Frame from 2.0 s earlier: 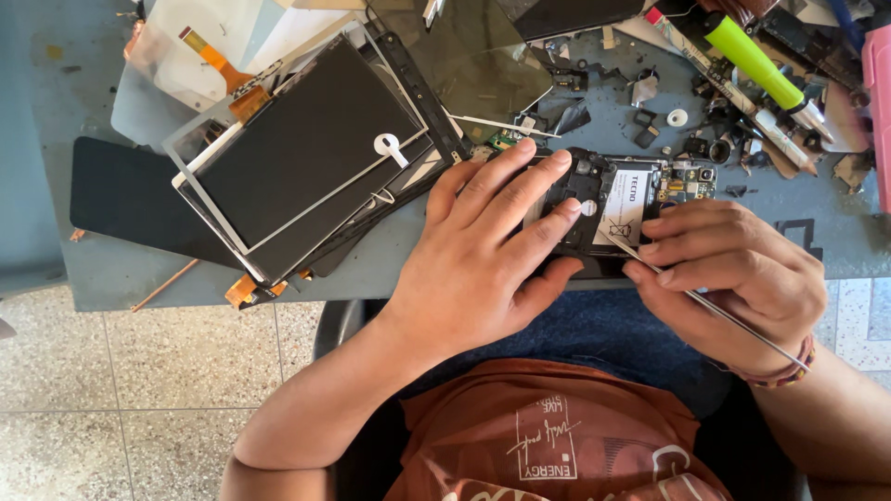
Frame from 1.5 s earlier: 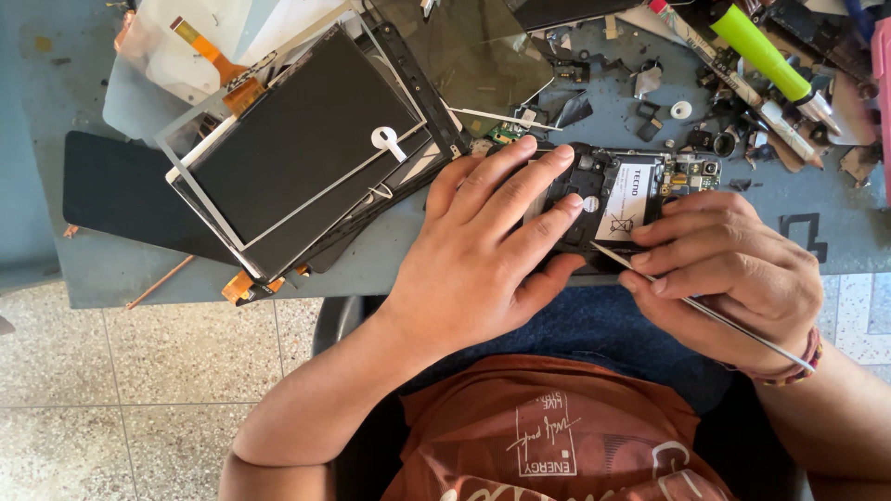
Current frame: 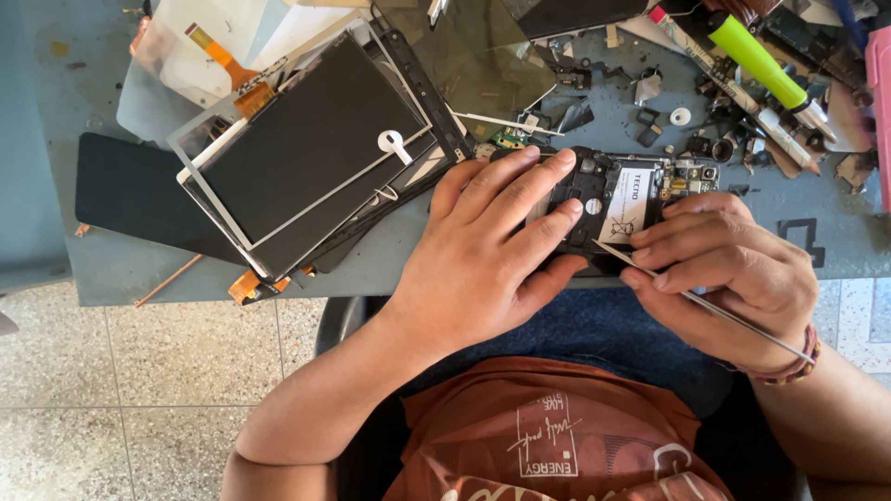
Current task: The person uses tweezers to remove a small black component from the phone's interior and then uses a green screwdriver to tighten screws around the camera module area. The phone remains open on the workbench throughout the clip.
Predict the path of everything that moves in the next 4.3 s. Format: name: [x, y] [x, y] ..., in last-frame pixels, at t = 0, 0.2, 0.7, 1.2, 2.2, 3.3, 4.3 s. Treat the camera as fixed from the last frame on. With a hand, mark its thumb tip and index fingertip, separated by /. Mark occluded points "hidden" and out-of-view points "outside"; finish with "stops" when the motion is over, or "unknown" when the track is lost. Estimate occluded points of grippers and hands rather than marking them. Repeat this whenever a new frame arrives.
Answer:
black plastic motherboard cover: [588, 193] [588, 194] [584, 204] [585, 198] [587, 201] [685, 285] [705, 221]
metal tweezers: [703, 302] [705, 300] [703, 296] [707, 295] [696, 293] [771, 353] [767, 288]
left hand: [576, 263]/[570, 209] [574, 266]/[570, 208] [573, 261]/[569, 169] [575, 265]/[565, 210] [577, 267]/[562, 220] [642, 346]/[626, 325] [658, 307]/[675, 266]
right hand: [630, 271]/[666, 280] [632, 269]/[667, 275] [630, 267]/[665, 273] [633, 266]/[673, 274] [629, 263]/[665, 269] [681, 333]/[743, 251] [714, 279]/[726, 191]

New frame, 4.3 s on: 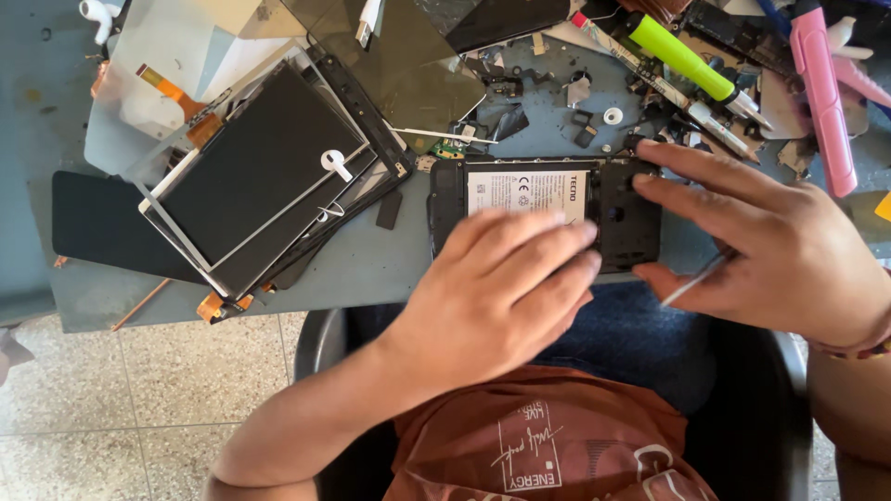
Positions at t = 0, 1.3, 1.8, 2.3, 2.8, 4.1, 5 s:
open Tecno phone with white battery: [543, 205] [560, 200] [557, 253] [538, 388] [525, 395] [529, 400] [537, 344]
black plastic motherboard cover: [628, 216] [627, 176] [601, 229] [550, 329] [538, 335] [548, 356] [587, 286]
metal tweezers: [699, 278] [735, 249] [741, 246] [661, 359] [619, 394] [657, 328] [701, 301]
left hand: [584, 303]/[590, 262] [585, 261]/[570, 166] [585, 312]/[533, 166] [538, 386]/[530, 269] [530, 383]/[532, 291] [508, 346]/[529, 333] [541, 307]/[555, 292]
right hand: [652, 273]/[651, 185] [661, 222]/[702, 132] [636, 246]/[627, 182] [592, 336]/[586, 287] [564, 366]/[560, 309] [582, 340]/[585, 336] [616, 329]/[616, 310]

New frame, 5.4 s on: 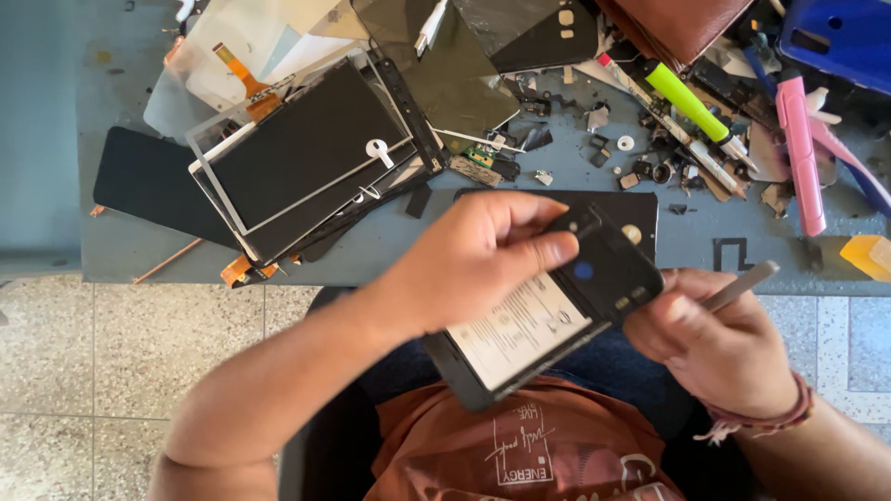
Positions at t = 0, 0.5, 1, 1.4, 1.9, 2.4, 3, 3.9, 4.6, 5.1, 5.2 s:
open Tecno phone with white battery: [540, 306] [539, 296] [542, 289] [538, 290] [537, 287] [540, 278] [592, 279] [547, 286] [539, 279] [537, 263] [538, 268]
black plastic motherboard cover: [607, 264] [617, 267] [632, 267] [628, 270] [620, 255] [622, 252] [629, 275] [624, 243] [619, 239] [629, 233] [632, 239]
metal tweezers: [731, 291] [736, 292] [786, 364] [728, 389] [682, 384] [701, 366] [745, 299] [703, 267] [699, 271] [734, 345] [718, 348]
left hand: [572, 252]/[586, 240] [601, 244]/[614, 242] [609, 234]/[621, 245] [612, 242]/[621, 251] [592, 232]/[630, 236] [604, 266]/[643, 240] [597, 301]/[621, 268] [603, 242]/[628, 219] [601, 240]/[630, 201] [597, 220]/[620, 229] [598, 226]/[618, 237]
right hand: [670, 302]/[641, 316] [683, 289]/[649, 323] [658, 313]/[693, 275] [628, 315]/[644, 301] [627, 298]/[623, 296] [644, 271]/[659, 284] [644, 289]/[653, 274] [618, 296]/[624, 243] [608, 295]/[618, 226] [635, 280]/[670, 251] [639, 282]/[662, 264]

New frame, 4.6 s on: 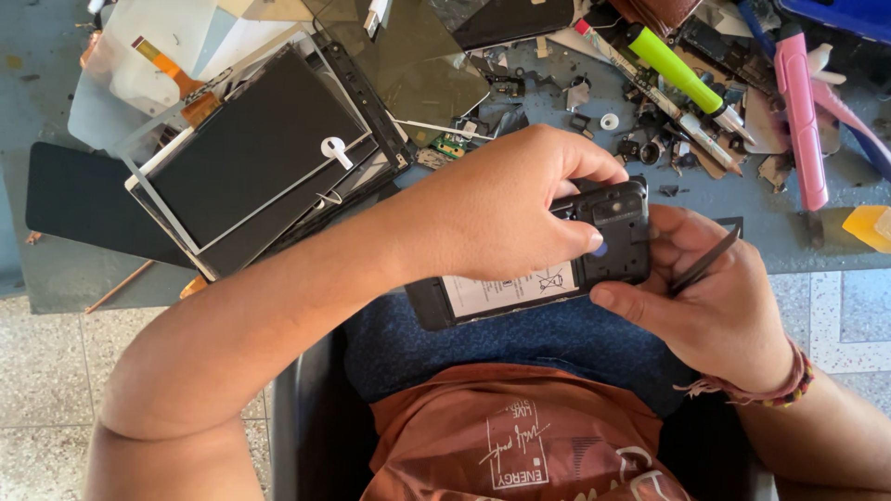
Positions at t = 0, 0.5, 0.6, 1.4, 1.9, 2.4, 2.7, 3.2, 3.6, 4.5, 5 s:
open Tecno phone with white battery: [529, 281] [526, 269] [527, 273] [524, 283] [561, 236] [570, 237] [515, 259] [550, 235] [556, 240] [508, 212] [508, 212]
black plastic motherboard cover: [614, 234] [627, 232] [630, 238] [631, 260] [633, 230] [633, 243] [601, 227] [602, 203] [604, 211] [550, 216] [550, 216]
metal tweezers: [702, 263] [746, 354] [728, 355] [771, 371] [762, 300] [741, 275] [691, 269] [696, 224] [709, 175] [679, 178] [691, 237]
left hand: [594, 240]/[624, 192] [589, 221]/[615, 227] [590, 228]/[613, 235] [593, 244]/[627, 247] [593, 263]/[619, 223] [599, 272]/[610, 247] [582, 240]/[567, 196] [581, 210]/[584, 156] [580, 219]/[582, 175] [518, 290]/[548, 234] [520, 287]/[545, 233]
right hand: [604, 293]/[612, 216] [633, 280]/[672, 252] [638, 281]/[664, 264] [667, 283]/[693, 270] [668, 272]/[677, 226] [647, 260]/[649, 244] [624, 262]/[622, 218] [670, 231]/[682, 194] [708, 191]/[723, 166] [670, 186]/[688, 153] [581, 132]/[585, 98]

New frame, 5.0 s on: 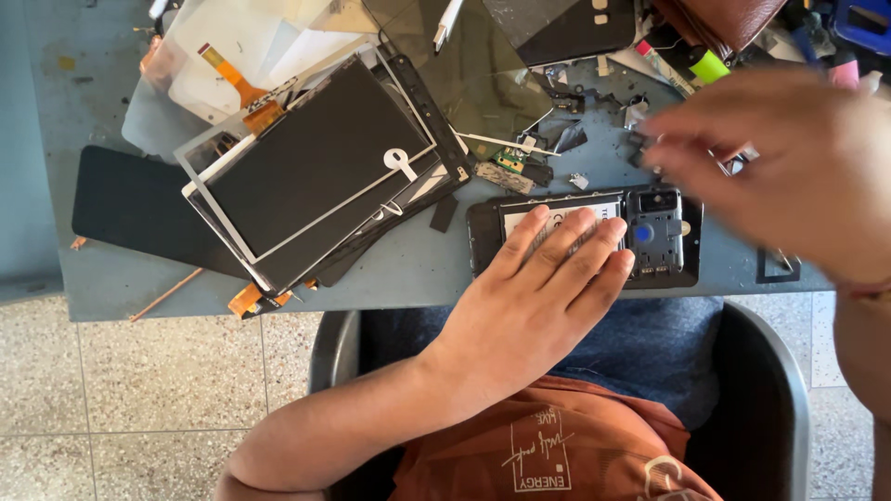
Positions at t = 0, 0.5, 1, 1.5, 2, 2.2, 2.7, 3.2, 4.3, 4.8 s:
green screwdriver: [711, 68] [711, 68] [711, 68] [711, 68] [711, 68] [711, 68] [711, 68] [723, 84] [757, 236] [732, 227]
left hand: [591, 302]/[619, 249] [588, 303]/[617, 250] [588, 300]/[615, 250] [586, 304]/[614, 252] [568, 299]/[535, 231] [571, 299]/[537, 224] [570, 298]/[539, 224] [573, 299]/[544, 221] [577, 294]/[545, 229] [575, 296]/[546, 229]
right hand: [659, 150]/[665, 117] [623, 188]/[606, 162] [589, 177]/[580, 171] [604, 175]/[601, 157] [599, 255]/[588, 233] [610, 248]/[573, 229] [659, 192]/[652, 177] [732, 106]/[740, 85] [759, 248]/[772, 206] [724, 239]/[751, 200]

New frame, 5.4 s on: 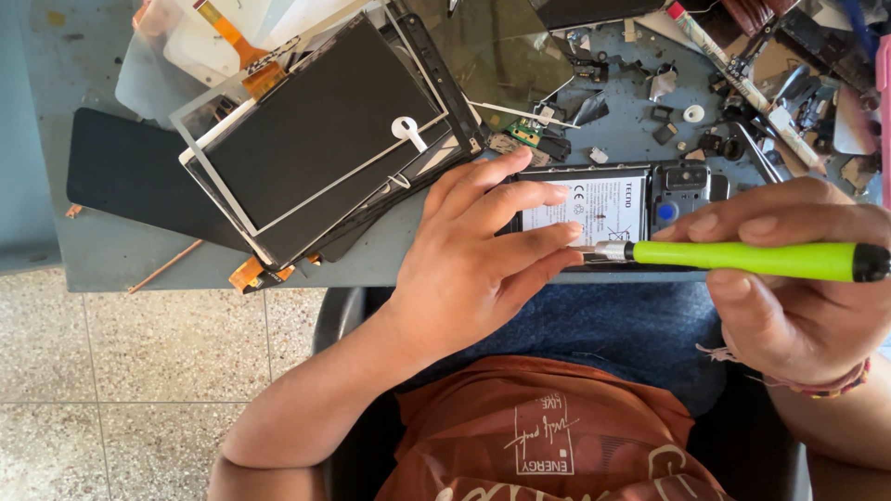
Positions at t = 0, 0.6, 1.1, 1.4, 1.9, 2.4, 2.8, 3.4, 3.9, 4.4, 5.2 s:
green screwdriver: [738, 257] [728, 257] [725, 260] [720, 261] [732, 256] [723, 258] [728, 257] [730, 259] [729, 258] [746, 247] [794, 153]
right hand: [730, 269]/[768, 219] [723, 274]/[754, 224] [714, 273]/[755, 227] [712, 271]/[747, 224] [728, 271]/[762, 220] [725, 275]/[758, 225] [728, 271]/[753, 225] [737, 274]/[763, 228] [733, 276]/[758, 229] [763, 268]/[766, 228] [812, 162]/[806, 157]

